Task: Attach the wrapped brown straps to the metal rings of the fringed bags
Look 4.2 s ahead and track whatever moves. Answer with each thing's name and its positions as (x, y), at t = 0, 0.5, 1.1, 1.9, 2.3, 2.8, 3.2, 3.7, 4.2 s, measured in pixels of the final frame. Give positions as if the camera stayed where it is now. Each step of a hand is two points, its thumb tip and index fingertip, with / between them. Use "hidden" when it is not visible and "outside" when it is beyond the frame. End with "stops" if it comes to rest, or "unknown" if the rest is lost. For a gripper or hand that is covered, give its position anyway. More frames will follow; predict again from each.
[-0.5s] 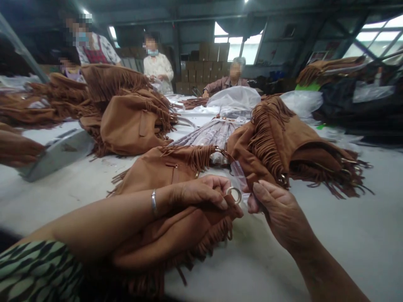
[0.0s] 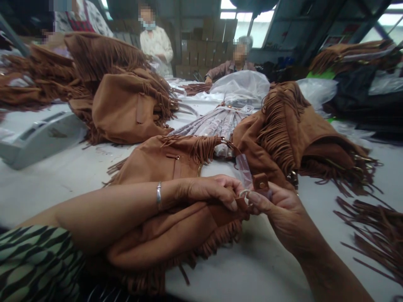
brown fringed suede bag: (171, 206) (170, 206) (165, 200) (160, 195) (163, 196) (162, 198) stops
plastic-wrapped brown strap: (244, 170) (248, 172) (247, 169) (239, 175) (238, 176) (239, 177) (240, 176) (243, 180) (247, 183)
left hand: (237, 210)/(243, 198) (239, 211)/(248, 212) (246, 222)/(236, 205) (243, 227)/(234, 202) (238, 234)/(239, 215) (252, 227)/(238, 211) (245, 216)/(236, 207) (240, 210)/(230, 202) (239, 213)/(231, 202)
right hand: (247, 192)/(247, 197) (255, 206)/(257, 200) (252, 206)/(252, 196) (247, 199)/(253, 214) (250, 207)/(255, 215) (252, 202)/(255, 211) (260, 196)/(250, 203) (253, 223)/(255, 235) (246, 225)/(263, 243)

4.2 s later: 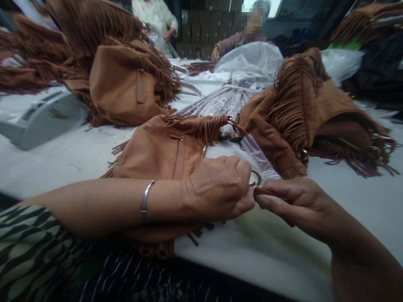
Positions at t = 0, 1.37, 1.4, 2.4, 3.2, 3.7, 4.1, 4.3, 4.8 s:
brown fringed suede bag: (167, 174) (178, 182) (177, 184) (177, 183) (173, 180) (167, 175) (165, 173) stops
plastic-wrapped brown strap: (258, 158) (261, 150) (262, 150) (261, 151) (274, 150) (294, 145) (290, 144) (290, 145) (279, 146)
left hand: (249, 187)/(240, 178) (242, 175)/(241, 177) (241, 174)/(240, 176) (254, 184)/(262, 204) (254, 188)/(252, 199) (252, 191)/(246, 196) (251, 195)/(241, 197) (248, 196)/(238, 197) (248, 198)/(236, 200)
right hand: (256, 198)/(272, 215) (272, 165)/(264, 181) (273, 164)/(264, 180) (263, 181)/(263, 182) (270, 187)/(264, 183) (271, 201)/(270, 194) (273, 207)/(264, 196) (279, 212)/(263, 196) (270, 212)/(256, 198)

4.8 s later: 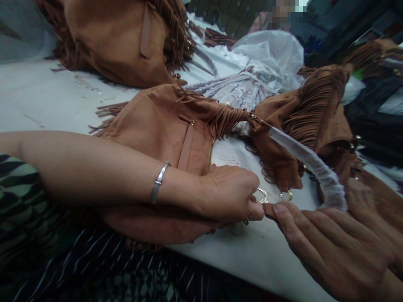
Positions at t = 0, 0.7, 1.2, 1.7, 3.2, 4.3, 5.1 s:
brown fringed suede bag: (167, 158) (172, 156) (179, 155) (181, 156) (177, 156) (179, 155) (179, 174)
plastic-wrapped brown strap: (318, 166) (299, 164) (304, 158) (296, 161) (335, 156) (314, 161) (300, 148)
left hand: (262, 208)/(244, 205) (258, 194)/(242, 190) (255, 197)/(246, 195) (268, 191)/(250, 193) (269, 208)/(248, 209) (250, 213)/(258, 214) (296, 179)/(285, 211)
right hand: (287, 229)/(272, 211) (269, 194)/(269, 197) (272, 189)/(272, 188) (280, 191)/(278, 187) (308, 200)/(291, 199) (290, 203)/(281, 207) (298, 184)/(290, 201)

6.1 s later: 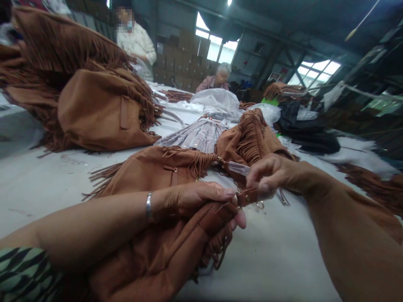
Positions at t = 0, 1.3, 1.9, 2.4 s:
brown fringed suede bag: (161, 216) (159, 188) (156, 179) (156, 179)
plastic-wrapped brown strap: (242, 170) (314, 235) hidden hidden
left hand: (235, 191)/(242, 223) (280, 178)/(281, 192) outside unknown
right hand: (256, 182)/(251, 183) (299, 180)/(289, 178) (383, 270)/(334, 262) unknown

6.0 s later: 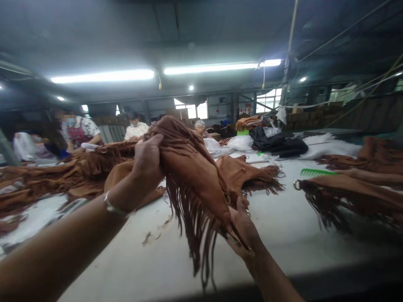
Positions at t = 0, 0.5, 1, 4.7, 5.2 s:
brown fringed suede bag: (192, 180) (167, 250) (167, 238) (183, 240) (165, 241)
plastic-wrapped brown strap: hidden hidden hidden (254, 222) (224, 215)
right hand: (236, 198)/(218, 203) (179, 223)/(179, 213) (194, 232)/(173, 226) (188, 202)/(191, 202) (192, 222)/(190, 221)

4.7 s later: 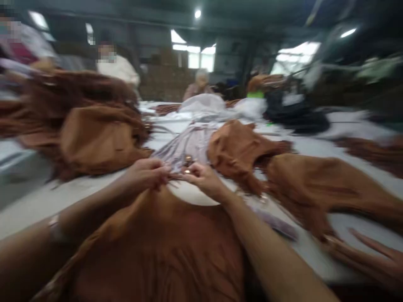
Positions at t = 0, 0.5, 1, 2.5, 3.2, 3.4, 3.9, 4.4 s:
brown fringed suede bag: (161, 252) (140, 233) (149, 229) (161, 238) (160, 239) (160, 241) (163, 245) (160, 244)
plastic-wrapped brown strap: (268, 218) (222, 196) (236, 195) (228, 190) (222, 194) (221, 194) (220, 193) (222, 200)
left hand: (175, 168)/(174, 176) (160, 163)/(152, 171) (162, 159)/(160, 159) (181, 181)/(183, 167) (180, 180)/(181, 174) (175, 173)/(174, 178) (186, 194)/(180, 189) (184, 189)/(179, 179)
right hand: (177, 178)/(181, 178) (179, 197)/(177, 196) (190, 170)/(189, 180) (189, 168)/(192, 179) (180, 174)/(185, 182) (180, 176)/(185, 182) (178, 176)/(186, 185) (180, 173)/(185, 181)

